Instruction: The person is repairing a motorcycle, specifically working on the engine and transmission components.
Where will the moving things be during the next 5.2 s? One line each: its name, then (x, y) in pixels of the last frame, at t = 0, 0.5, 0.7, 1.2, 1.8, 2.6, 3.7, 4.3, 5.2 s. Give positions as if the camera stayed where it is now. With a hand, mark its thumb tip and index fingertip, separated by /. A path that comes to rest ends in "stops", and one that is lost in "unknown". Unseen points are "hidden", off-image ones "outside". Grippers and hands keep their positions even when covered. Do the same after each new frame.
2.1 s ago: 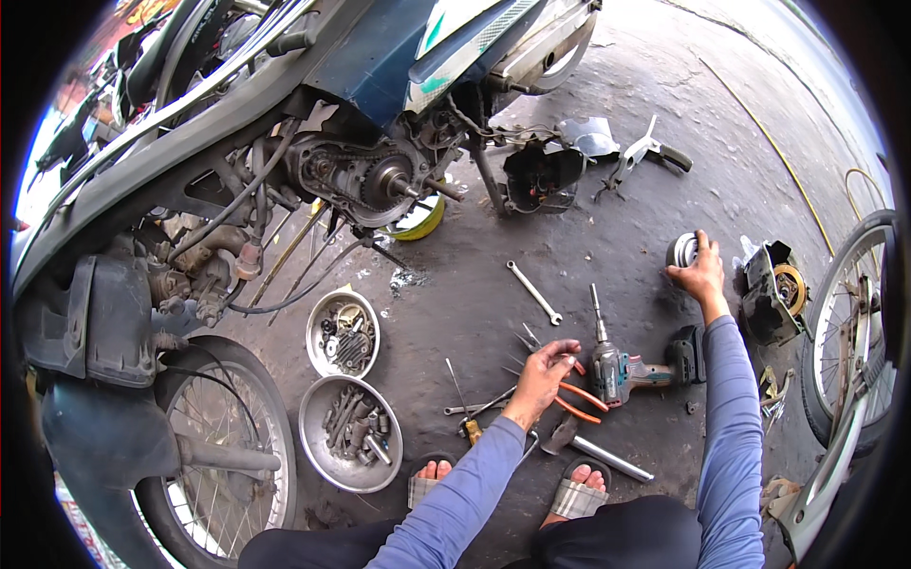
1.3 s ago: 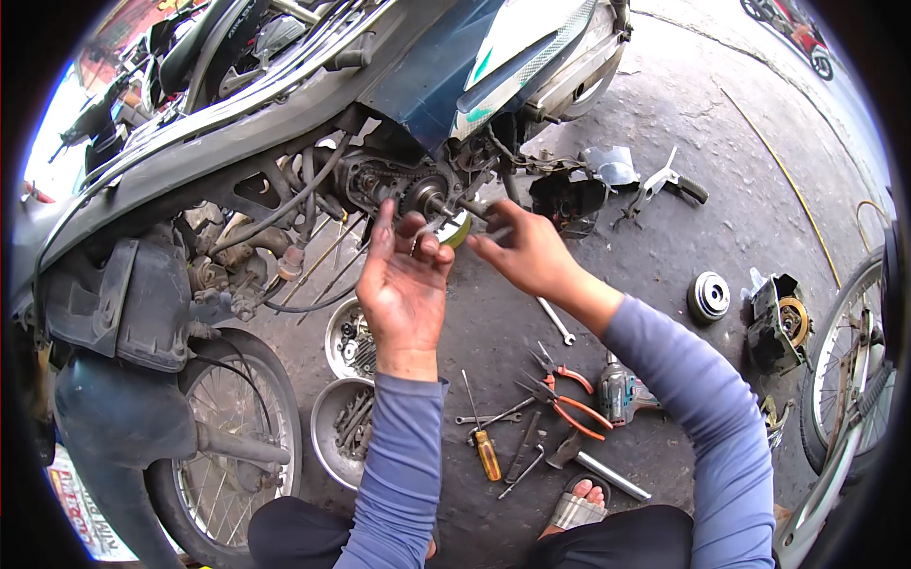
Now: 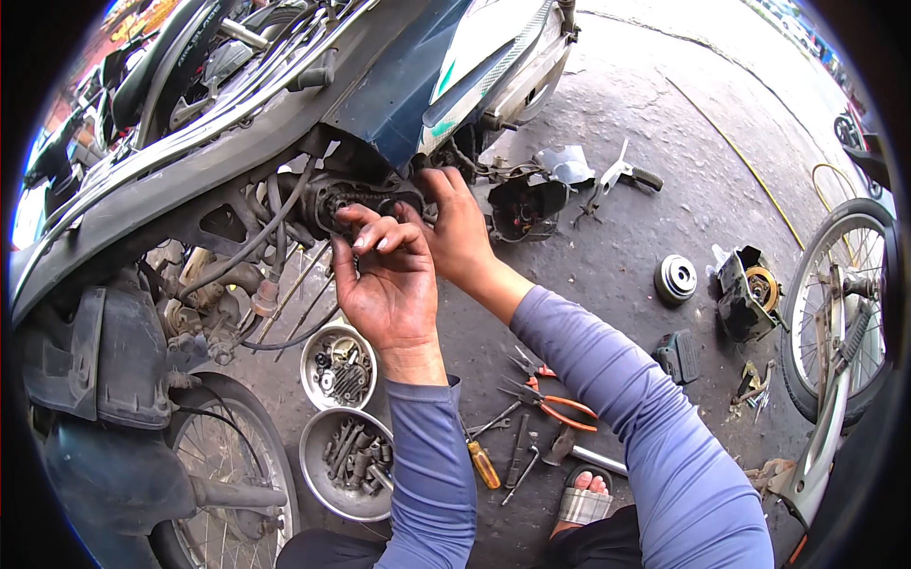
starter sprocket with chain: (403, 208) (401, 215) (395, 220) (395, 220) (405, 211) (435, 233) (346, 367) stops
yellow-handled screwdriver: (475, 451) (475, 451) (475, 451) (475, 451) (475, 451) (475, 451) (475, 451) (471, 459) (462, 487)
left hand: (332, 237)/(341, 213) (400, 230)/(390, 209) (398, 281)/(390, 270) (400, 308)/(399, 283) (376, 225)/(342, 207) (385, 271)/(368, 274) (313, 354)/(313, 353) (468, 462)/(475, 446) (435, 468)/(432, 457)
right hand: (405, 213)/(420, 190) (419, 192)/(419, 177) (454, 279)/(455, 276) (419, 298)/(425, 300) (407, 234)/(428, 189) (415, 253)/(454, 212) (573, 356)/(574, 335) (569, 421)/(561, 390) (597, 477)/(612, 468)

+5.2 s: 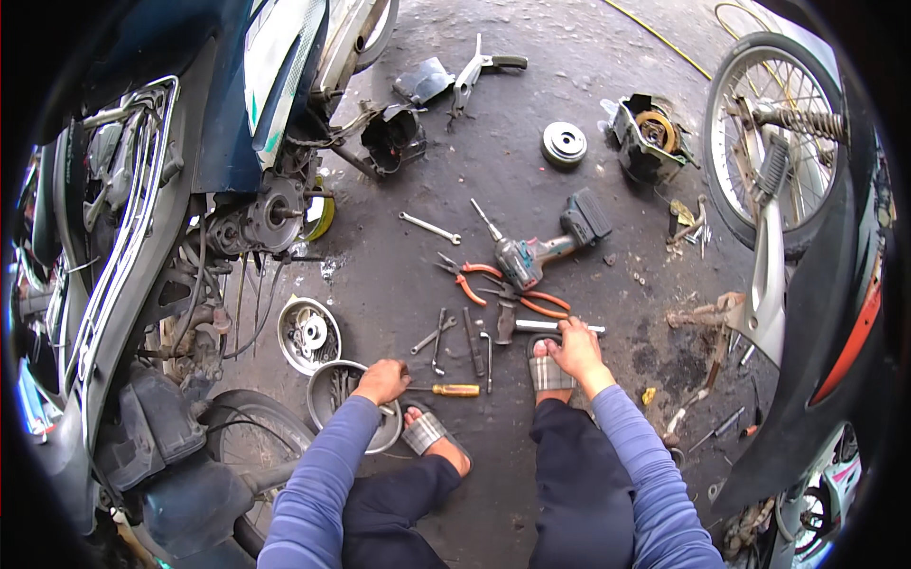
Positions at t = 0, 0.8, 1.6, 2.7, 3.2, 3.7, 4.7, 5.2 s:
dark cylindrical hand impact driver: hidden hidden hidden (731, 423) (731, 423) (731, 423) (709, 420) (794, 444)
left hand: (412, 382)/(407, 374) (438, 551)/(437, 546) outside outside outside (743, 555)/(736, 554) (702, 432)/(698, 420) (785, 455)/(783, 450)
right hand: (550, 344)/(562, 332) (549, 555)/(549, 568) outside outside outside outside (817, 392)/(818, 389) (808, 405)/(810, 399)

